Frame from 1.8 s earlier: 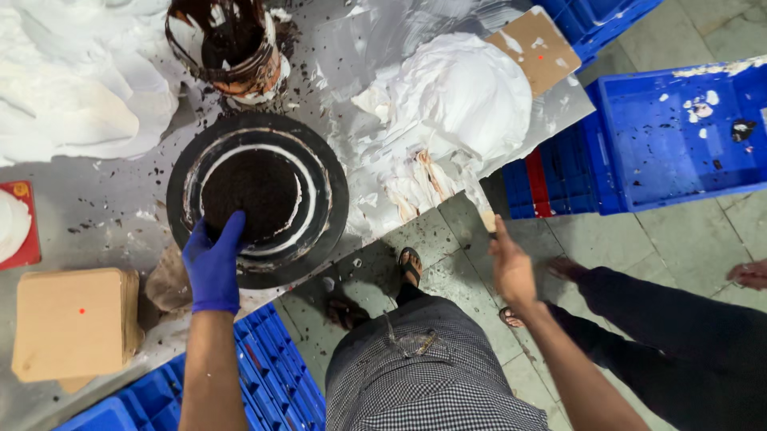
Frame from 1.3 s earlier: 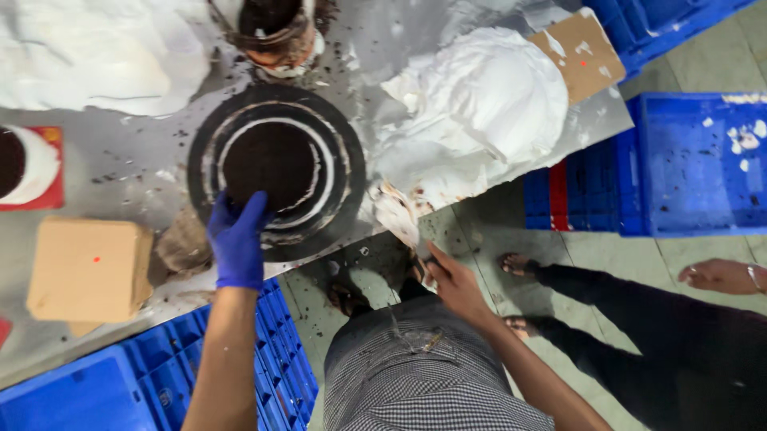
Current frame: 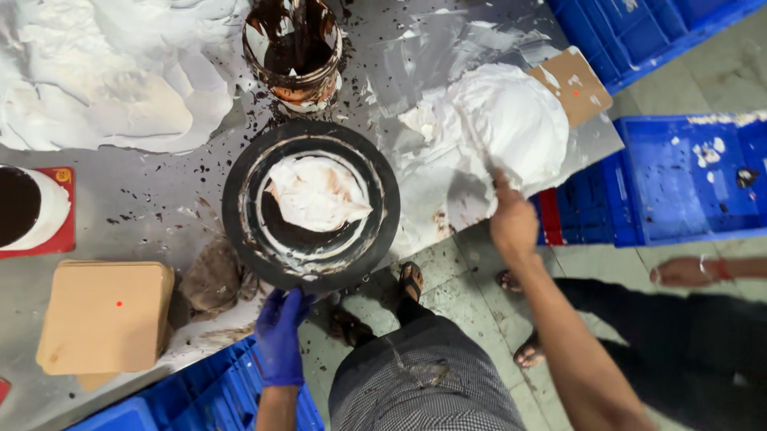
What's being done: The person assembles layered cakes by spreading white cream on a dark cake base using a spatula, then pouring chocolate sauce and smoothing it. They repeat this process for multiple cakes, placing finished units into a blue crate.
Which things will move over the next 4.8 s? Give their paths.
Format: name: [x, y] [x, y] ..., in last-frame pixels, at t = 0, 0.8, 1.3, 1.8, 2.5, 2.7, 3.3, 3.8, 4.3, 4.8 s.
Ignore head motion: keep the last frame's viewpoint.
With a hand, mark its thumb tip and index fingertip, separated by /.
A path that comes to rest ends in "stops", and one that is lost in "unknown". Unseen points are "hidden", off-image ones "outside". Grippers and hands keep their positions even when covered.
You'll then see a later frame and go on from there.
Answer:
metal icing spatula with black handle: [489, 162] [435, 211] [528, 161] [387, 192] [457, 189] [469, 156] [376, 196] [380, 192] [364, 210] [383, 203]
left hand: [291, 296]/[291, 285] [290, 296]/[291, 288] [255, 249]/[254, 242] [282, 274]/[281, 268] [298, 287]/[293, 279] [257, 263]/[250, 256] [272, 275]/[263, 260] [295, 286]/[298, 278] [273, 272]/[284, 269] [278, 280]/[293, 275]
right hand: [503, 199]/[498, 169] [459, 234]/[454, 217] [538, 217]/[538, 179] [454, 233]/[428, 212] [479, 216]/[474, 193] [495, 207]/[493, 185] [446, 240]/[412, 215] [439, 237]/[418, 227] [415, 242]/[384, 224] [436, 245]/[408, 235]

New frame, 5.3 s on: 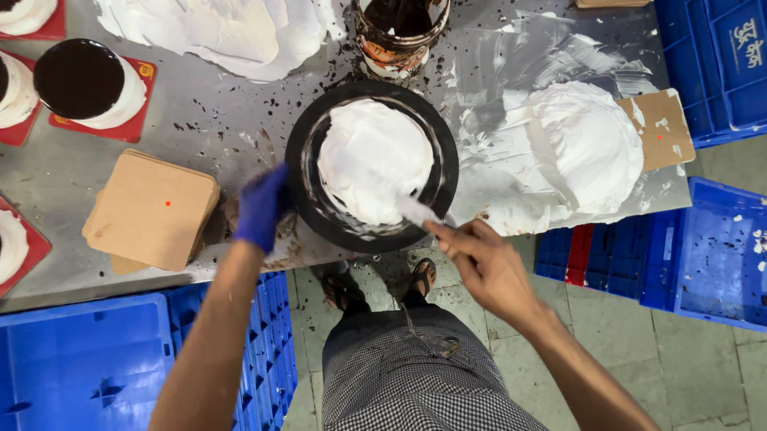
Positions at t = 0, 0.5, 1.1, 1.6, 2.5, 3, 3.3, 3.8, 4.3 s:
metal icing spatula with black handle: [415, 212] [425, 193] [512, 188] [512, 221] [474, 68] [355, 182] [381, 178] [356, 159] [352, 147]
round black cake turntable: [372, 166] [364, 162] [360, 162] [352, 165] [385, 157] [387, 156] [384, 158] stops
round chocolate cake with white frosting: [374, 159] [365, 154] [362, 155] [349, 156] [403, 136] [408, 134] [402, 137] [401, 140] [401, 146]
left hand: [282, 167]/[292, 170] [379, 273]/[381, 258] [320, 248]/[325, 231] [328, 240]/[323, 231] [352, 224]/[359, 213] [344, 220]/[346, 207] [349, 212]/[346, 199] [357, 213]/[353, 204] [354, 218]/[346, 203]
right hand: [460, 245]/[440, 229] [474, 247]/[454, 217] [540, 243]/[533, 211] [519, 248]/[520, 228] [557, 79]/[526, 69] [403, 175]/[368, 158] [423, 165]/[411, 162] [376, 146]/[366, 148] [376, 141]/[369, 143]

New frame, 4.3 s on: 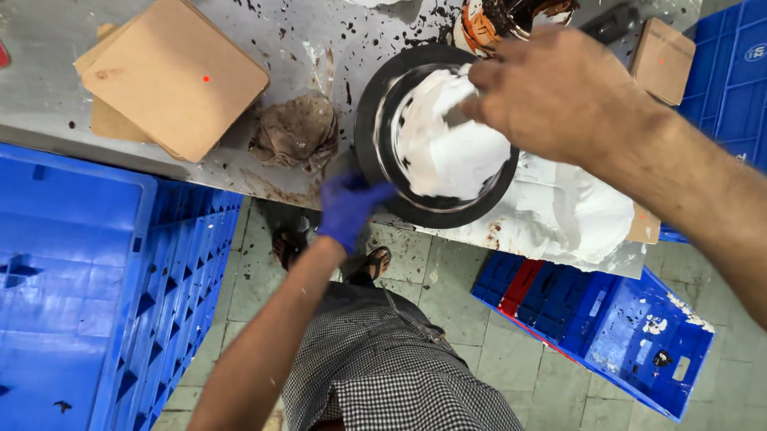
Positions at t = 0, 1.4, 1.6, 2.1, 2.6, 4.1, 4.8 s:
metal icing spatula with black handle: [465, 111] [461, 138] [463, 134] [456, 132] [459, 135] [465, 148] [458, 136]
left hand: [389, 182]/[381, 164] [392, 180]/[378, 168] [382, 184]/[378, 171] [377, 175]/[374, 163] [389, 179]/[383, 167] [381, 177]/[373, 164] [378, 167]/[375, 155]
right hand: [498, 116]/[482, 115] [491, 136]/[499, 130] [494, 119]/[480, 127] [500, 127]/[483, 122] [497, 122]/[488, 119] [494, 125]/[495, 126] [489, 121]/[484, 125]

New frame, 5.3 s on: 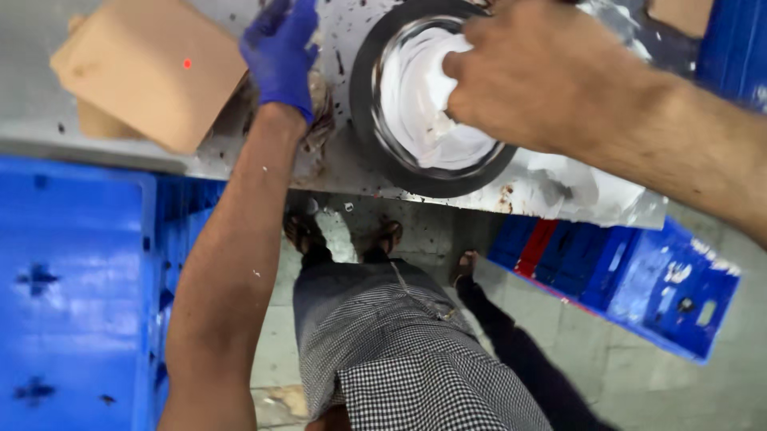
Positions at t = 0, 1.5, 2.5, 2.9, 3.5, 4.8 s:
metal icing spatula with black handle: [455, 110] [456, 93] [457, 89] [457, 97] [483, 95] [536, 244]
round black cake turntable: [436, 98] [440, 98] [440, 98] [438, 98] [421, 100] [387, 93]
round chocolate cake with white frosting: [443, 97] [448, 92] [449, 92] [446, 95] [426, 90] [388, 83]
left hand: [303, 15]/[294, 7] [388, 147]/[379, 129] [376, 138]/[367, 122] [378, 143]/[370, 125] [274, 12]/[278, 9] [313, 211]/[314, 201]
right hand: [503, 95]/[509, 93] [492, 89]/[487, 80] [490, 67]/[480, 77] [477, 76]/[493, 64] [463, 146]/[475, 136] [518, 286]/[537, 264]

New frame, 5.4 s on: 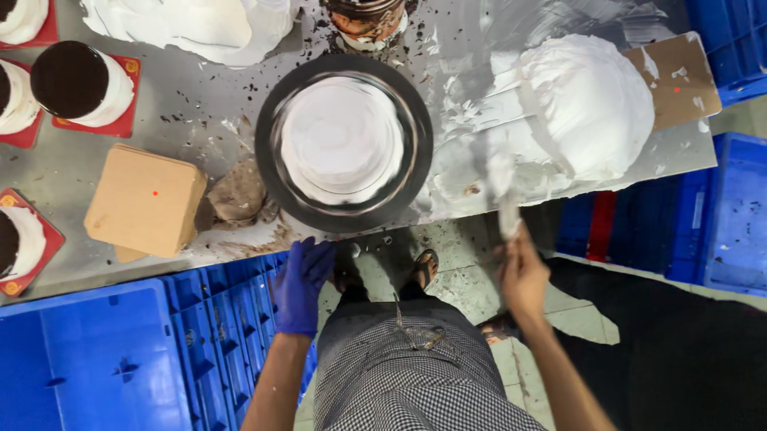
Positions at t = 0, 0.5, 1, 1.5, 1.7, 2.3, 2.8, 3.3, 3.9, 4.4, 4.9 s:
metal icing spatula with black handle: [507, 206] [497, 261] [427, 190] [439, 211] [517, 229] [461, 240] [494, 205] [571, 218] [416, 141] [406, 149] [390, 159]
round black cake turntable: [344, 142] [361, 143] [366, 139] [356, 141] [351, 138] [343, 134] [356, 142] [363, 142] [345, 140] stops
round chocolate cake with white frosting: [340, 135] [363, 141] [363, 137] [363, 133] [355, 128] [343, 126] [356, 133] [364, 138] [343, 137] stops
left hand: [295, 248]/[314, 241] [296, 216]/[325, 220] [327, 209]/[341, 202] [331, 229]/[338, 218] [331, 227]/[337, 219] [265, 195]/[270, 186] [298, 213]/[320, 210] [297, 102]/[304, 105] [445, 271]/[423, 205] [447, 272]/[431, 206] [438, 275]/[424, 214]
right hand: [503, 246]/[515, 222] [486, 308]/[500, 286] [441, 235]/[446, 198] [458, 272]/[464, 233] [517, 279]/[532, 248] [477, 273]/[482, 244] [486, 262]/[496, 235] [545, 277]/[551, 257] [449, 208]/[447, 183] [441, 217]/[440, 190] [430, 227]/[426, 200]

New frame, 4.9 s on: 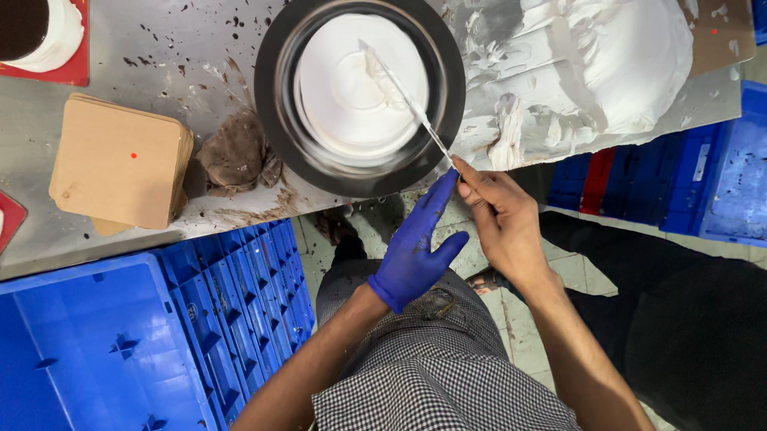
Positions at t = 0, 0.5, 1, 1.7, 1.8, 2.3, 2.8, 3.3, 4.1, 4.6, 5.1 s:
metal icing spatula with black handle: [416, 113] [410, 121] [408, 130] [397, 152] [348, 183] [534, 140] [541, 198] [477, 227] [460, 188] [460, 175] [219, 203]
crumpled brown-stained cloth: [236, 151] [236, 151] [236, 151] [236, 151] [236, 151] [236, 151] [236, 151] [236, 151] [236, 151] [301, 183] [237, 226]
left hand: [465, 240]/[451, 174] [459, 246]/[446, 184] [457, 250]/[444, 191] [441, 248]/[424, 197] [429, 242]/[420, 207] [374, 189]/[371, 181] [239, 155]/[255, 145] [295, 165]/[322, 165] [309, 204]/[292, 185] [315, 199]/[309, 192] [253, 219]/[240, 194]
right hand: [461, 190]/[457, 159] [457, 198]/[451, 168] [457, 205]/[449, 176] [439, 216]/[426, 197] [429, 233]/[412, 212] [528, 181]/[539, 159] [527, 247]/[536, 228] [483, 264]/[473, 261] [481, 250]/[492, 212] [478, 244]/[474, 218] [273, 238]/[281, 220]

